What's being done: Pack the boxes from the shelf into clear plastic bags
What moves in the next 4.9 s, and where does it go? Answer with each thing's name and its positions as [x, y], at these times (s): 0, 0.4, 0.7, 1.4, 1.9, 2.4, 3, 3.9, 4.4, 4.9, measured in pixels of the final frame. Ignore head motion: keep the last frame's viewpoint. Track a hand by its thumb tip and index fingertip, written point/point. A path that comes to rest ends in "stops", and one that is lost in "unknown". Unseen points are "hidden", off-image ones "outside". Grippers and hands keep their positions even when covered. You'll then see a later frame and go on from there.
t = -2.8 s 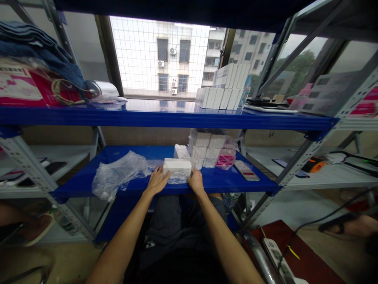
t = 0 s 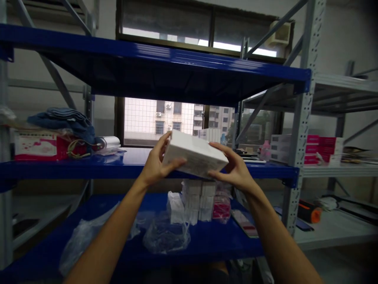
bundle of white boxes: [195, 155] [198, 125] [199, 133] stops
clear plastic bag: [167, 234] [167, 234] [167, 234] [167, 234] [165, 232] [163, 233] [164, 242] [104, 223] [97, 234] [106, 235]
left hand: [185, 160]/[172, 132] [197, 155]/[192, 140] [198, 159]/[192, 145] [189, 167]/[192, 167] [153, 222]/[154, 213] [142, 253]/[145, 258] [167, 241]/[160, 225] [96, 223]/[94, 205] [101, 238]/[98, 224] [106, 241]/[103, 224]
right hand: [209, 175]/[211, 144] [190, 128]/[202, 120] [188, 135]/[195, 126] [194, 146]/[190, 141] [184, 220]/[179, 212] [191, 258]/[181, 247] [171, 241]/[175, 228] [115, 224]/[116, 213] [106, 223]/[114, 210] [118, 224]/[127, 215]

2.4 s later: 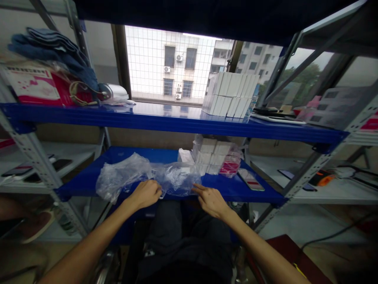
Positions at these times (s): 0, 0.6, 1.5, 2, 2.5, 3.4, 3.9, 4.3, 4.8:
clear plastic bag: [177, 179] [177, 185] [124, 167] [120, 175] [129, 176] stops
bundle of white boxes: [185, 159] [185, 159] [185, 159] [185, 159] [185, 159] [181, 176] [185, 179] [185, 182] [185, 183]
clear plastic bag: [185, 157] [185, 157] [185, 157] [185, 157] [185, 157] [181, 174] [185, 177] [185, 178] [189, 174]
left hand: [160, 191]/[162, 194] [179, 185]/[172, 173] [118, 167]/[113, 153] [125, 178]/[120, 168] [128, 180]/[124, 169] [174, 171]/[179, 164] [180, 182]/[179, 179] [184, 181]/[177, 177] [184, 162]/[178, 169]
right hand: [200, 198]/[191, 190] [182, 185]/[186, 177] [134, 169]/[134, 161] [126, 168]/[131, 160] [137, 170]/[143, 164] [187, 182]/[181, 169] [192, 179]/[192, 180] [188, 182]/[188, 178] [201, 168]/[197, 159]

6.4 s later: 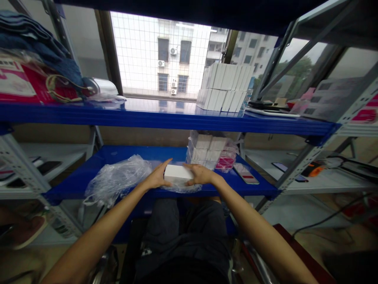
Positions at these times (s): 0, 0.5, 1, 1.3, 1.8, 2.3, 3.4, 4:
bundle of white boxes: [178, 175] [181, 159] [190, 157] [200, 110] [269, 5] [247, 43] [248, 47] [245, 49]
clear plastic bag: [182, 187] [185, 177] stops
left hand: [173, 186]/[172, 158] [173, 178]/[165, 153] [188, 170]/[175, 136] [184, 99]/[180, 101] [230, 55]/[226, 36] [228, 83]/[229, 60] [223, 93]/[229, 60] [223, 91]/[230, 59]
right hand: [188, 185]/[183, 165] [187, 170]/[187, 152] [207, 178]/[201, 142] [228, 141]/[229, 103] [255, 20]/outside [234, 51]/[255, 31] [238, 59]/[266, 29] [239, 50]/[253, 51]

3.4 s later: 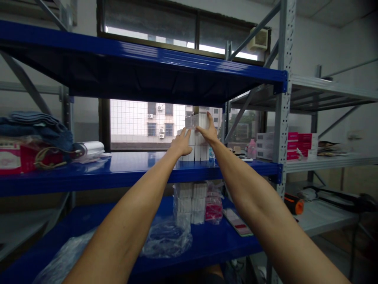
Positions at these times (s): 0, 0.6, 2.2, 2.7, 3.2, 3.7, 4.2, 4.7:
clear plastic bag: [167, 239] [167, 239] [166, 240] [167, 249] [150, 226] [156, 257] [158, 260] [117, 236]
left hand: [191, 149]/[191, 129] [191, 148]/[191, 128] [148, 238]/[144, 239] [147, 251]/[148, 238] [117, 262]/[137, 242] [147, 235]/[148, 228] [152, 263]/[149, 239] [114, 232]/[110, 208]
right hand: [197, 127]/[209, 113] [196, 123]/[207, 121] [186, 226]/[181, 215] [192, 237]/[183, 220] [187, 240]/[169, 227] [167, 233]/[165, 225] [167, 254]/[172, 237] [133, 236]/[136, 218]

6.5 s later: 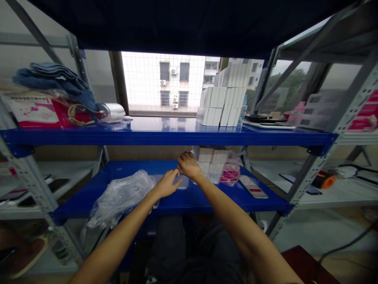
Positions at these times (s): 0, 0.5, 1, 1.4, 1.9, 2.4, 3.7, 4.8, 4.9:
bundle of white boxes: [204, 155] [203, 158] [191, 157] [183, 192] [184, 194] [187, 197] [186, 192] [189, 196] [189, 196]
clear plastic bag: [201, 155] [200, 159] [187, 156] [183, 190] [184, 194] [186, 195] [185, 197] [190, 205] [191, 204]
left hand: [181, 180]/[182, 178] [200, 179]/[201, 167] [187, 169]/[188, 165] [171, 184]/[168, 180] [176, 199]/[182, 189] [173, 191]/[172, 193] [180, 202]/[176, 180] [175, 208]/[173, 197] [172, 201]/[170, 191]
right hand: [179, 165]/[178, 159] [196, 150]/[196, 144] [189, 159]/[183, 153] [191, 194]/[190, 193] [190, 201]/[193, 200] [205, 193]/[209, 197] [202, 203]/[192, 198] [212, 204]/[209, 200] [215, 207]/[213, 199]

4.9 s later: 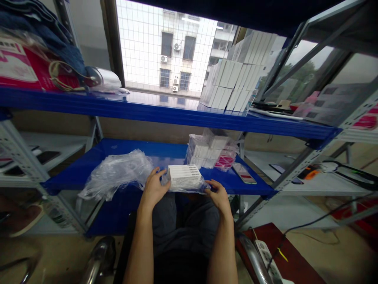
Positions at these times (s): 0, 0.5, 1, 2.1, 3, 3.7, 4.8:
bundle of white boxes: [185, 177] [180, 173] [181, 151] [251, 26] [241, 35] [239, 42] [239, 42]
clear plastic bag: [185, 185] [193, 183] [181, 172] [193, 170] [193, 170] [193, 170] [176, 170]
left hand: [168, 181]/[166, 171] [177, 184]/[171, 163] [176, 175]/[161, 160] [215, 30]/[188, 10] [223, 106]/[223, 79] [211, 103]/[212, 112] [157, 185]/[163, 183]
right hand: [208, 188]/[207, 181] [181, 181]/[176, 163] [182, 163]/[186, 143] [283, 22]/outside [223, 38]/[243, 23] [222, 102]/[215, 108] [202, 188]/[191, 181]

